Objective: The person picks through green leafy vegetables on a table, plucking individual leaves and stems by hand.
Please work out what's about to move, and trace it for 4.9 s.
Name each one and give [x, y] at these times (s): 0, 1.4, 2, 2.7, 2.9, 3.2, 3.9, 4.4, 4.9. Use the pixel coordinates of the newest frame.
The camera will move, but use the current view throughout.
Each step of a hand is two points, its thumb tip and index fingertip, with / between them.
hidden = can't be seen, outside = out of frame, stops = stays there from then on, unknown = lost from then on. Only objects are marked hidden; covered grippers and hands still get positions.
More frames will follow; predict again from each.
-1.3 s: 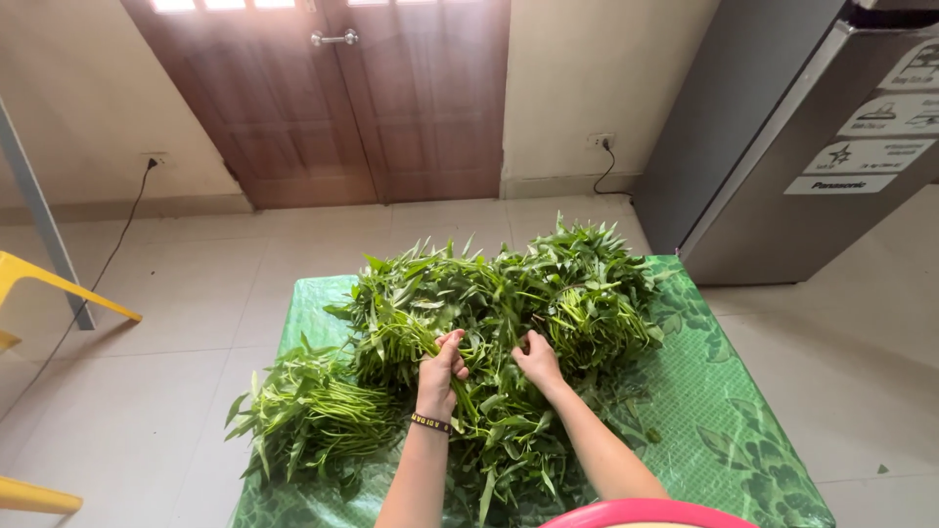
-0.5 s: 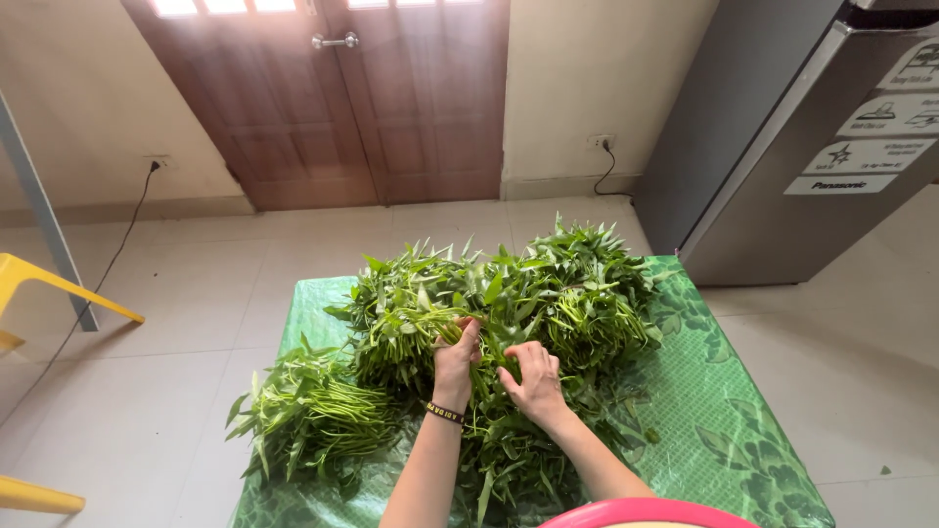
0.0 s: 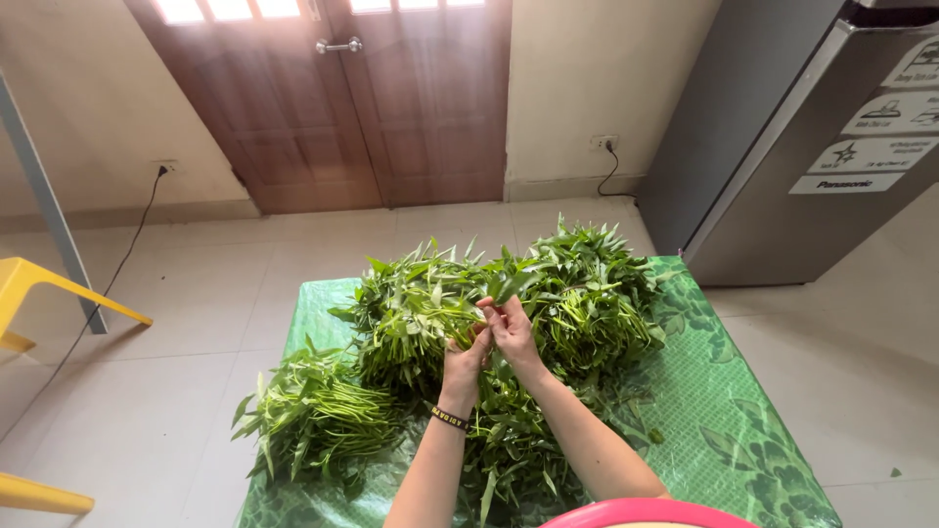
large bunch of leafy green stems: [445, 323] [415, 314] [420, 312] [419, 323] [451, 327] [475, 322] [425, 331] [461, 327] [416, 335]
left hand: [485, 330]/[486, 327] [441, 316]/[450, 313] [440, 320]/[451, 314] [451, 330]/[460, 330] [473, 337]/[483, 338] [499, 346]/[505, 350] [452, 342]/[454, 343] [489, 350]/[490, 352] [438, 334]/[447, 339]
right hand: [488, 311]/[485, 306] [487, 362]/[491, 361] [510, 340]/[503, 354] [531, 372]/[539, 369] [539, 361]/[538, 358] [534, 353]/[530, 346] [507, 363]/[510, 336] [496, 364]/[500, 340] [500, 395]/[494, 377]

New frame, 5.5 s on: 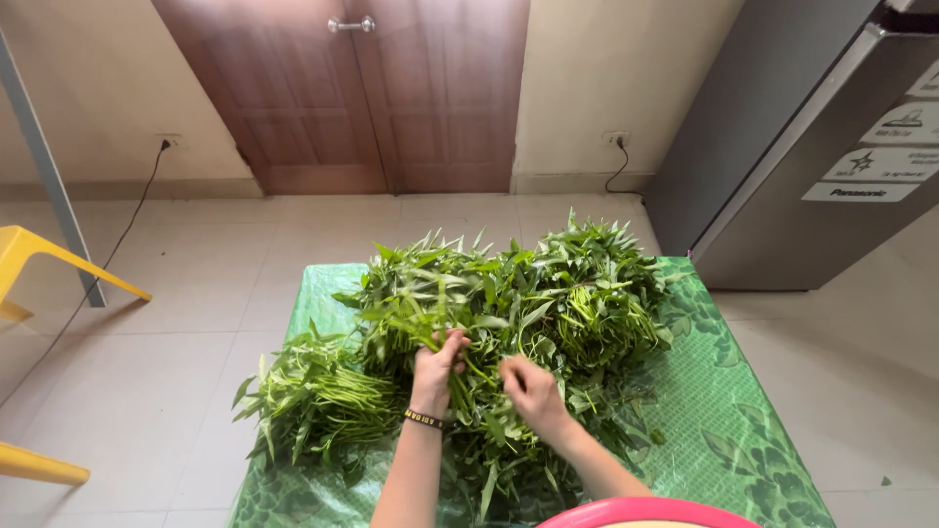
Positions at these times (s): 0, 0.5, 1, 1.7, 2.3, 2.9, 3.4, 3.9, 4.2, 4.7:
large bunch of leafy green stems: [425, 326] [461, 320] [448, 319] [445, 318] [433, 317] [450, 322] [439, 316] [439, 311] [432, 317] [426, 321]
left hand: [457, 332]/[458, 332] [489, 338]/[492, 345] [481, 334]/[486, 340] [474, 347]/[471, 341] [461, 333]/[459, 326] [479, 341]/[479, 339] [466, 331]/[466, 332] [464, 329]/[469, 334] [455, 325]/[461, 333] [450, 329]/[459, 337]
right hand: [508, 375]/[505, 371] [522, 319]/[523, 326] [515, 380]/[518, 371] [500, 375]/[500, 376] [491, 394]/[490, 383] [490, 339]/[489, 334] [485, 375]/[485, 350] [492, 376]/[496, 375] [515, 390]/[507, 387] [528, 357]/[525, 340]

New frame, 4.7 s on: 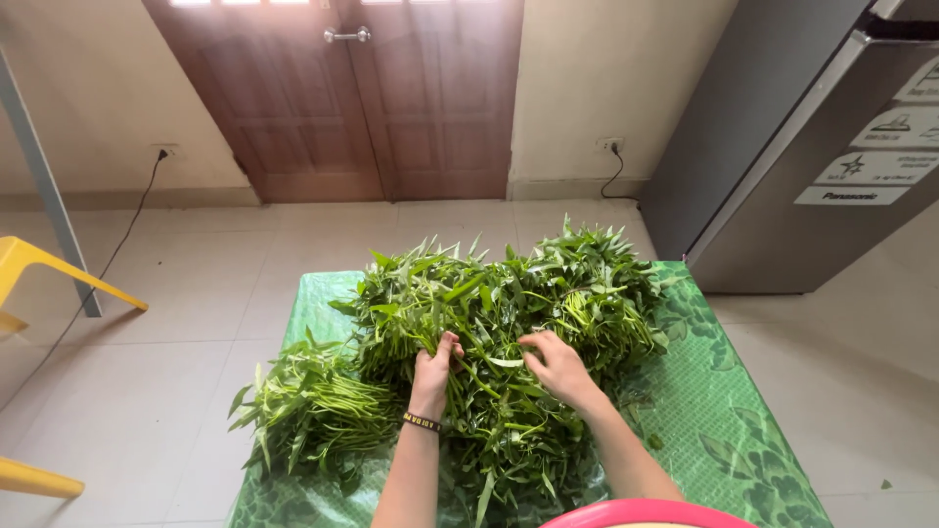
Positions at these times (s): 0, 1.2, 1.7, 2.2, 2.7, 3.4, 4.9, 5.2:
large bunch of leafy green stems: [423, 323] [407, 317] [435, 323] [418, 311] [432, 314] [441, 312] [413, 320] [443, 317]
left hand: [447, 331]/[456, 339] [439, 325]/[442, 322] [465, 337]/[468, 339] [450, 322]/[450, 325] [460, 331]/[461, 333] [470, 334]/[475, 340] [445, 326]/[449, 325] [476, 339]/[480, 341]
right hand: [525, 357]/[522, 341] [482, 377]/[492, 373] [474, 350]/[472, 334] [484, 369]/[484, 370] [485, 369]/[489, 373] [494, 356]/[494, 370] [509, 342]/[509, 343] [506, 348]/[494, 362]

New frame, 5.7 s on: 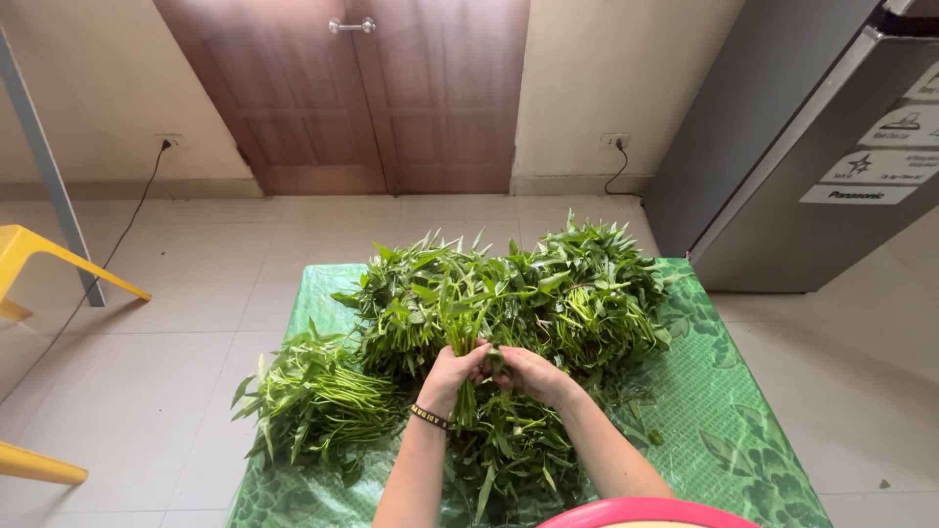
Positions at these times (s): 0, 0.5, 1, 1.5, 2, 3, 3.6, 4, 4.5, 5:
large bunch of leafy green stems: [459, 321] [430, 319] [452, 315] [406, 318] [423, 319] [424, 320] [403, 306] [416, 313] [452, 318] [449, 321]
left hand: [486, 344]/[485, 350] [461, 330]/[459, 336] [483, 338]/[486, 342] [429, 322]/[435, 319] [460, 326]/[466, 327] [453, 324]/[454, 331] [425, 313]/[436, 320] [442, 323]/[448, 322] [482, 337]/[484, 341] [484, 339]/[485, 341]
right hand: [499, 347]/[486, 359] [491, 369]/[496, 370] [489, 357]/[493, 364] [518, 372]/[515, 366] [505, 346]/[510, 342] [490, 387]/[489, 391] [500, 407]/[500, 412] [510, 354]/[520, 349] [503, 372]/[507, 360] [489, 367]/[493, 351]

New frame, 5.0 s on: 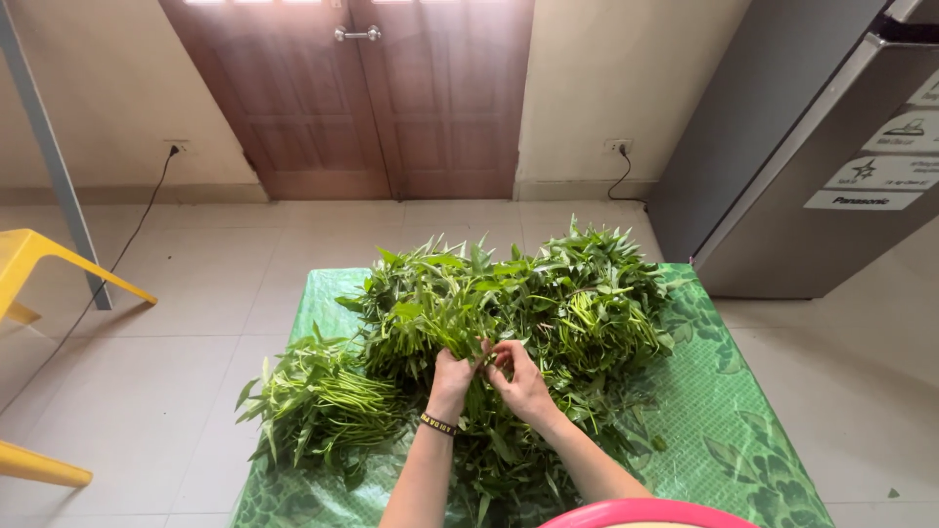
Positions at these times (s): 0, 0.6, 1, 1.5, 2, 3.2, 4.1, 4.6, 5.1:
large bunch of leafy green stems: [450, 324] [434, 315] [445, 307] [419, 323] [408, 321] [267, 355] [305, 391] [314, 381] [314, 381]
left hand: [485, 342]/[486, 344] [466, 333]/[466, 335] [476, 335]/[476, 337] [447, 328]/[451, 332] [428, 324]/[437, 325] [322, 347]/[328, 334] [365, 364]/[355, 354] [493, 338]/[492, 341] [502, 341]/[505, 344]
right hand: [490, 369]/[495, 354] [496, 411]/[497, 400] [490, 368]/[493, 374] [502, 401]/[512, 414] [511, 358]/[499, 345] [346, 378]/[332, 344] [501, 336]/[510, 339] [518, 364]/[524, 361] [528, 360]/[524, 358]

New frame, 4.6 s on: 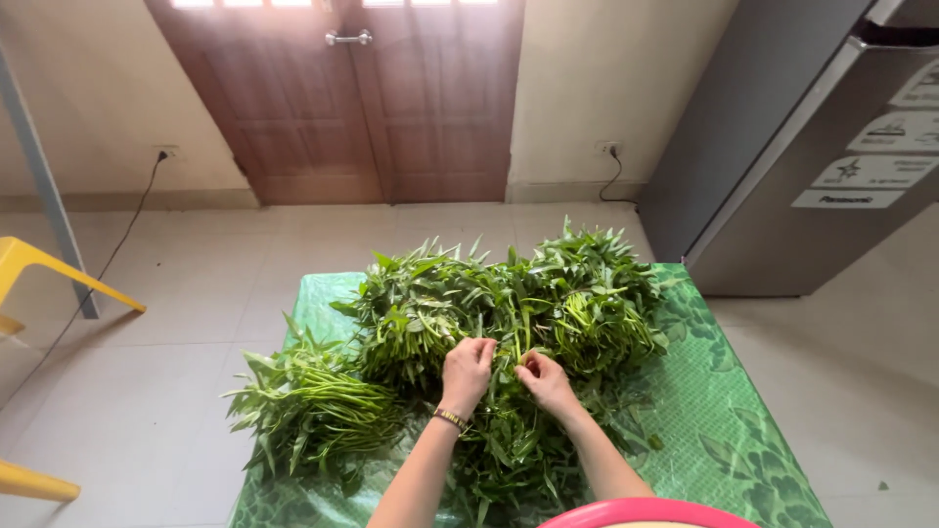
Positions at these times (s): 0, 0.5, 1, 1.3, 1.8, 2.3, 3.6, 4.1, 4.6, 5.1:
small bunch of leafy green stems: [514, 337] [510, 330] [503, 338] [500, 336] [498, 335] [460, 334] [438, 324] [472, 317] [437, 325] [434, 324]
left hand: [493, 342]/[491, 346] [501, 346]/[504, 349] [489, 361]/[485, 361] [491, 352]/[487, 350] [488, 360]/[484, 362] [469, 349]/[470, 348] [444, 334]/[446, 337] [475, 340]/[479, 342] [462, 333]/[466, 339] [462, 337]/[466, 335]
right hand: [516, 369]/[523, 366] [528, 364]/[523, 362] [505, 368]/[505, 362] [495, 377]/[495, 368] [490, 352]/[491, 352] [493, 356]/[495, 358] [499, 365]/[499, 362] [484, 347]/[485, 352] [503, 364]/[502, 364] [524, 358]/[519, 363]

